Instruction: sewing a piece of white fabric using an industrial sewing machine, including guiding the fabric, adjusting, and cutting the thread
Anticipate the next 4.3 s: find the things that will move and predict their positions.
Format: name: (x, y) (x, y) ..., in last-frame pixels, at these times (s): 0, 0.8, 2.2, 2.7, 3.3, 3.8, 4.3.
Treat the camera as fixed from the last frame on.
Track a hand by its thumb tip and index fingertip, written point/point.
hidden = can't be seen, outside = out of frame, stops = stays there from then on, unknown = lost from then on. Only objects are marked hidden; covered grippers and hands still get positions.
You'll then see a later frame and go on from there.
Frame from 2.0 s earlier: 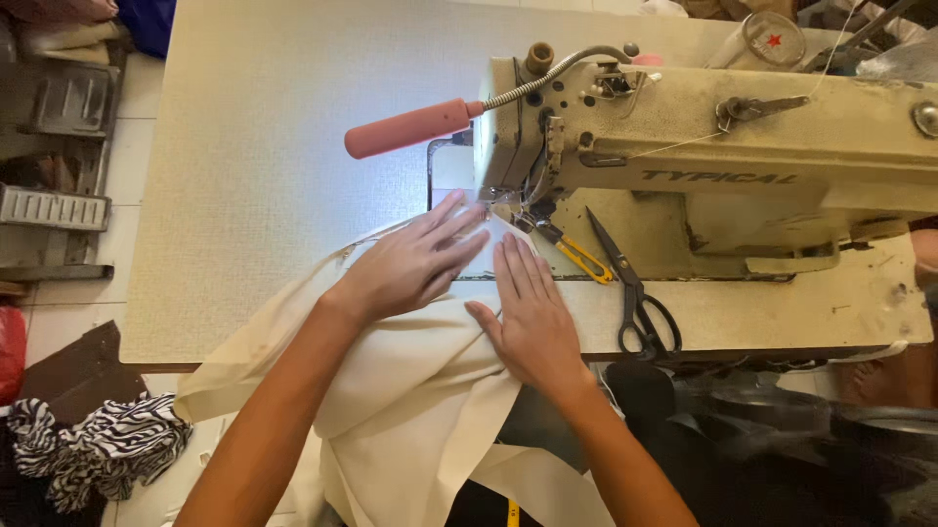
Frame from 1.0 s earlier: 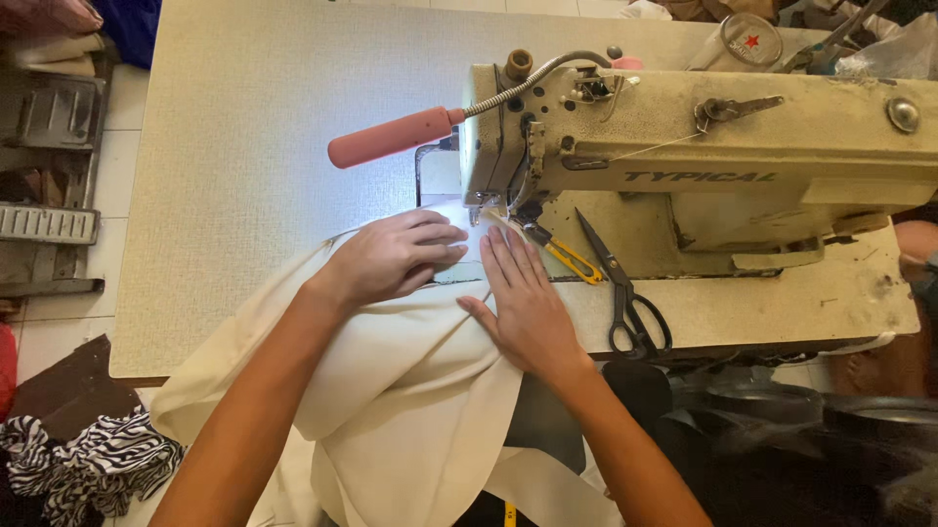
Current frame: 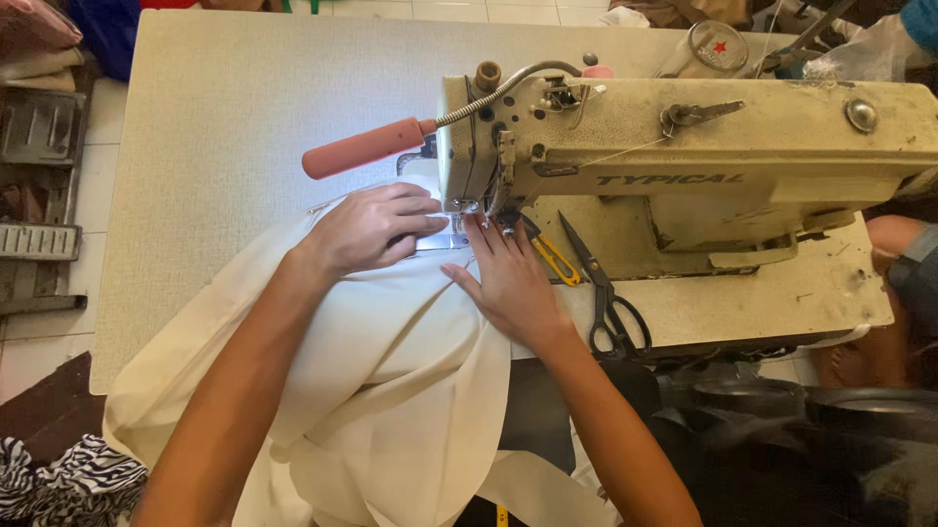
yellow thread snips: (548, 253) (548, 253) (548, 253) (548, 253) (548, 253) (548, 253) (507, 267)
left hand: (416, 235)/(437, 229) (415, 228)/(439, 223) (436, 268)/(459, 242) (430, 289)/(454, 260) (409, 291)/(457, 259) (411, 287)/(432, 266) (444, 306)/(448, 261)
right hand: (445, 267)/(464, 218) (613, 260)/(634, 235) unknown

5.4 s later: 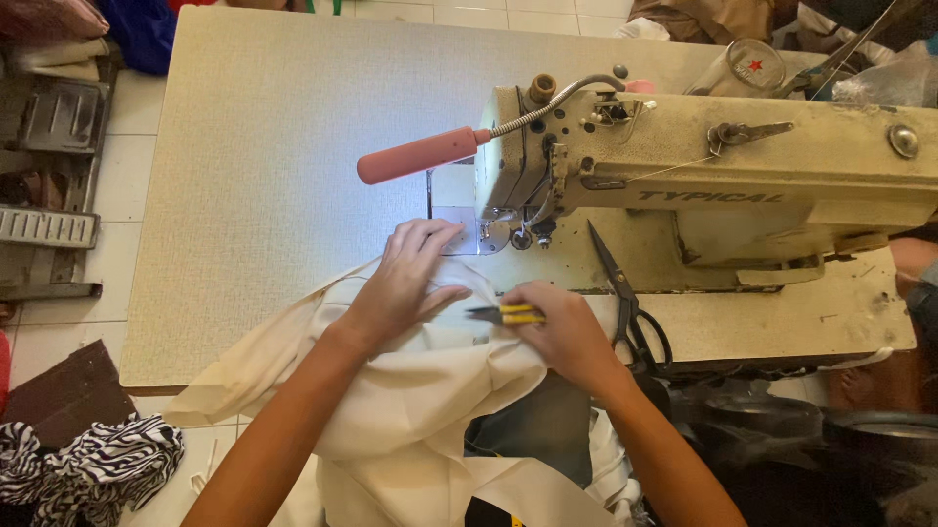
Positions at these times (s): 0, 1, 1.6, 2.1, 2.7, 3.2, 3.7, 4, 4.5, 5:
white fabric piece: (410, 388) (412, 388) (416, 392) (411, 398) (399, 413) (419, 413) (419, 411) (419, 413) (420, 416) (413, 408)
yellow thread snips: (513, 315) (519, 292) (575, 272) (575, 272) (575, 272) (553, 261) (541, 300) (535, 301) (528, 301) (559, 269)
left hand: (468, 289)/(468, 237) (454, 297)/(447, 291) (456, 314)/(448, 307) (463, 317)/(447, 305) (427, 328)/(427, 271) (484, 283)/(490, 281) (488, 274)/(492, 276) (489, 279)/(489, 282) (489, 281)/(487, 284) (433, 227)/(435, 235)
right hand: (501, 326)/(502, 303) (519, 294)/(500, 285) (502, 271)/(471, 246) (528, 251)/(511, 237) (503, 339)/(491, 325) (553, 267)/(555, 241) (511, 304)/(523, 292) (508, 304)/(522, 300) (497, 303)/(515, 304) (543, 276)/(557, 266)

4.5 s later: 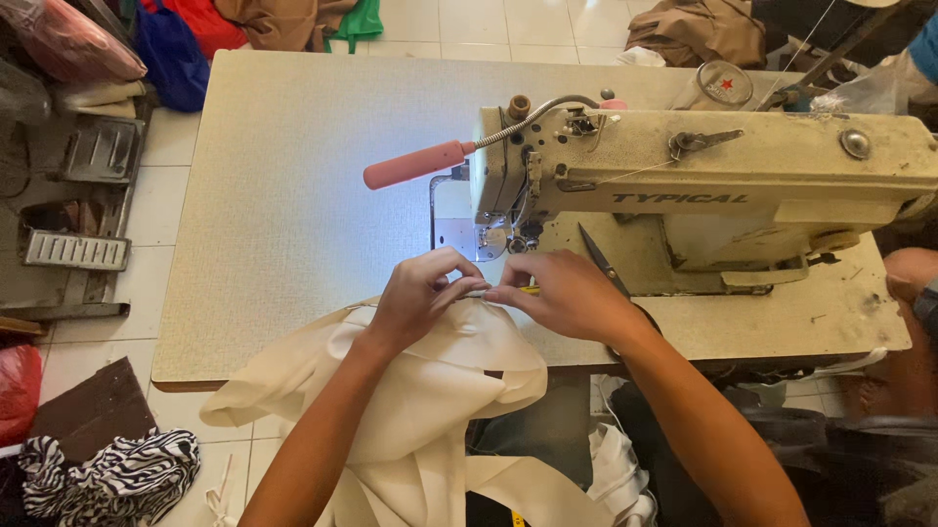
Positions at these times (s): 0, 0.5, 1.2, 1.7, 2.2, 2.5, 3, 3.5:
white fabric piece: (421, 401) (414, 393) (401, 406) (457, 441) (464, 458) (465, 464) (407, 467) (357, 454)
yellow thread snips: (516, 293) (548, 269) stops
left hand: (482, 278)/(481, 282) (432, 231)/(434, 238) (343, 376)/(317, 357) (337, 434)/(341, 415) (376, 447)/(362, 413) (349, 435)/(343, 412) (271, 465)/(269, 456) (141, 489)/(124, 473)
right hand: (488, 294)/(506, 297) (533, 275)/(548, 268) (503, 315)/(495, 315) (613, 439)/(623, 441) (622, 423)/(618, 412) (608, 428)/(599, 416) (646, 518)/(557, 375) (437, 387)/(445, 381)

